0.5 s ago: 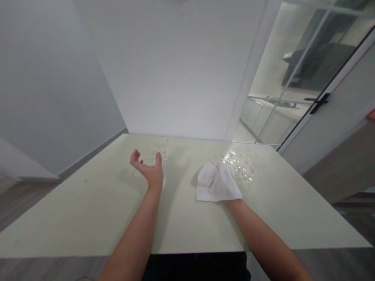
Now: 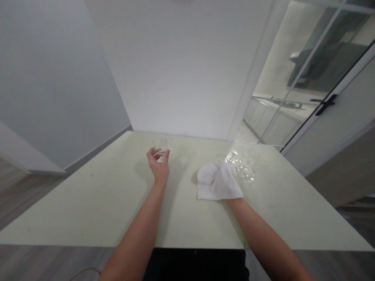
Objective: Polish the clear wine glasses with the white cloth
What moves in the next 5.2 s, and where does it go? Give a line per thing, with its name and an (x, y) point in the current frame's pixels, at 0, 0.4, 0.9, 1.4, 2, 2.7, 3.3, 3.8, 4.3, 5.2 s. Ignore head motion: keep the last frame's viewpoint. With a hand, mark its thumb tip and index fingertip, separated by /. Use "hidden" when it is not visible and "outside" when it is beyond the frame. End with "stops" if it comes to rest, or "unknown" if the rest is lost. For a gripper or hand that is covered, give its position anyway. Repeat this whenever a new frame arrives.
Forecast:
white cloth: (218, 182) (218, 185) (210, 182) (207, 185) (208, 186) (209, 180) (212, 186) (212, 187) (212, 188) (213, 183)
clear wine glass: (159, 153) (203, 177) (205, 174) (207, 173) (206, 174) (205, 174) (205, 178) (206, 179) (205, 180) (204, 168)
left hand: (168, 152)/(156, 148) (207, 183)/(207, 169) (200, 169)/(199, 176) (203, 171)/(200, 174) (201, 171)/(197, 176) (198, 167)/(196, 178) (194, 167)/(194, 178) (195, 169)/(193, 179) (195, 168)/(194, 179) (192, 162)/(194, 171)
right hand: (212, 178)/(212, 170) (209, 171)/(209, 168) (210, 170)/(212, 166) (211, 168)/(210, 167) (208, 172)/(210, 167) (214, 167)/(211, 170) (208, 178)/(207, 177) (208, 178)/(209, 179) (207, 178)/(208, 179) (212, 172)/(207, 177)

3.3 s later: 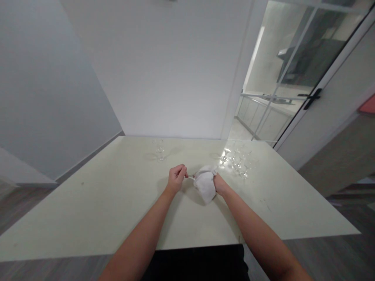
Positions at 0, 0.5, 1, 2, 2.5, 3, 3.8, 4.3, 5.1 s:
white cloth: (206, 184) (207, 185) (206, 187) (207, 182) (214, 172) (203, 191) (202, 197) (202, 200) (201, 180)
clear wine glass: (198, 177) (199, 178) (198, 179) (198, 168) (205, 176) (195, 171) (196, 173) (195, 174) (185, 165)
left hand: (186, 167)/(187, 178) (187, 170)/(187, 179) (187, 168)/(187, 179) (185, 163)/(187, 172) (207, 181)/(209, 173) (196, 170)/(194, 166) (199, 172)/(199, 163) (196, 169)/(197, 165) (178, 157)/(180, 156)
right hand: (201, 177)/(201, 176) (202, 177)/(203, 178) (200, 177)/(202, 178) (205, 171)/(201, 176) (213, 166)/(213, 167) (194, 180)/(190, 176) (194, 182)/(192, 177) (192, 185)/(190, 183) (204, 169)/(201, 166)

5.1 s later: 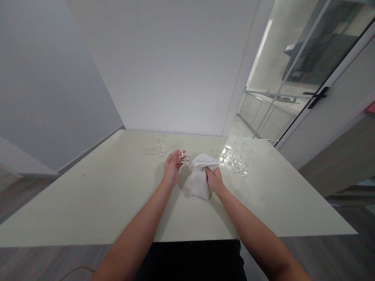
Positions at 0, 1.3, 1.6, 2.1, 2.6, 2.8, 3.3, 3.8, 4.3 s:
white cloth: (200, 176) (191, 201) (191, 201) (196, 204) (198, 209) (199, 209) stops
clear wine glass: (185, 161) (192, 161) (200, 165) (220, 159) (222, 159) (227, 158) stops
left hand: (177, 153)/(179, 151) (195, 164)/(189, 151) (203, 169)/(195, 156) (224, 164)/(218, 151) (220, 171)/(218, 166) (224, 179)/(226, 172) (228, 178)/(229, 167) (227, 178)/(228, 166) (215, 168)/(216, 157)
right hand: (203, 165)/(201, 163) (186, 199)/(186, 197) (185, 198)/(183, 195) (187, 205)/(182, 200) (191, 211)/(185, 205) (192, 211)/(188, 205) (193, 208)/(186, 202) stops

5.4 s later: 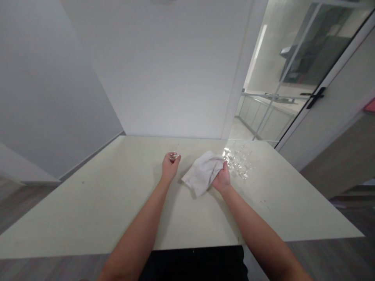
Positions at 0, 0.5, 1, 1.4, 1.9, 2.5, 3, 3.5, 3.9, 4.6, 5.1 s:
white cloth: (202, 173) (206, 166) (202, 170) (204, 168) (211, 167) (210, 183) (211, 182) (212, 181) (212, 178) (212, 180) (209, 181)
clear wine glass: (175, 154) (196, 164) (191, 162) (203, 176) (200, 183) (201, 179) (206, 174) (207, 172) (207, 171) (206, 169) (202, 173)
left hand: (180, 156)/(176, 155) (207, 170)/(199, 160) (199, 164)/(196, 163) (215, 182)/(216, 176) (209, 193)/(214, 185) (207, 176)/(206, 174) (208, 174)/(206, 176) (209, 175)/(206, 174) (210, 176)/(208, 169) (202, 168)/(201, 171) (201, 171)/(198, 169)
right hand: (224, 160)/(209, 156) (213, 161)/(202, 160) (206, 164)/(200, 161) (203, 170)/(196, 178) (219, 160)/(208, 162) (207, 163)/(205, 164) (209, 163)/(211, 162) (212, 161)/(214, 161) (214, 160)/(214, 159) (212, 162)/(212, 161) (212, 161)/(205, 166)

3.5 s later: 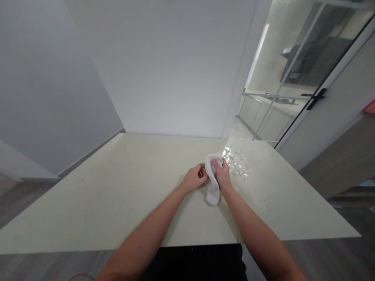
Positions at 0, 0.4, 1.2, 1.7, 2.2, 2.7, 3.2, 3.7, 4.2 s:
white cloth: (213, 180) (213, 177) (213, 179) (210, 180) (209, 179) (204, 180) (207, 177) (209, 188) (211, 189)
clear wine glass: (207, 171) (208, 170) (206, 168) (202, 172) (201, 169) (198, 170) (202, 169) (201, 170) (203, 176)
left hand: (210, 174)/(207, 173) (211, 175)/(208, 168) (204, 167)/(202, 169) (202, 169)/(199, 168) (197, 164)/(197, 166) (190, 155)/(194, 167) (199, 165)/(197, 171) (188, 159)/(191, 166) (192, 163)/(193, 169)
right hand: (213, 160)/(214, 160) (215, 159)/(215, 158) (213, 161)/(212, 160) (213, 160)/(206, 165) (210, 163)/(210, 162) (201, 176)/(204, 166) (210, 163)/(209, 163) (204, 173)/(201, 170) (204, 179)/(202, 174)

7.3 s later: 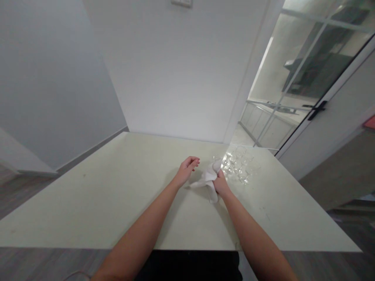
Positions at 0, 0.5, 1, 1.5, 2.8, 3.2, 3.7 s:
white cloth: (207, 180) (205, 196) (203, 193) (202, 191) (207, 195) stops
left hand: (198, 161)/(200, 162) (200, 166)/(203, 162) (204, 168)/(203, 160) (204, 168)/(202, 158) stops
right hand: (207, 172)/(207, 169) (200, 183)/(198, 182) (199, 182)/(197, 182) (199, 180)/(198, 177) stops

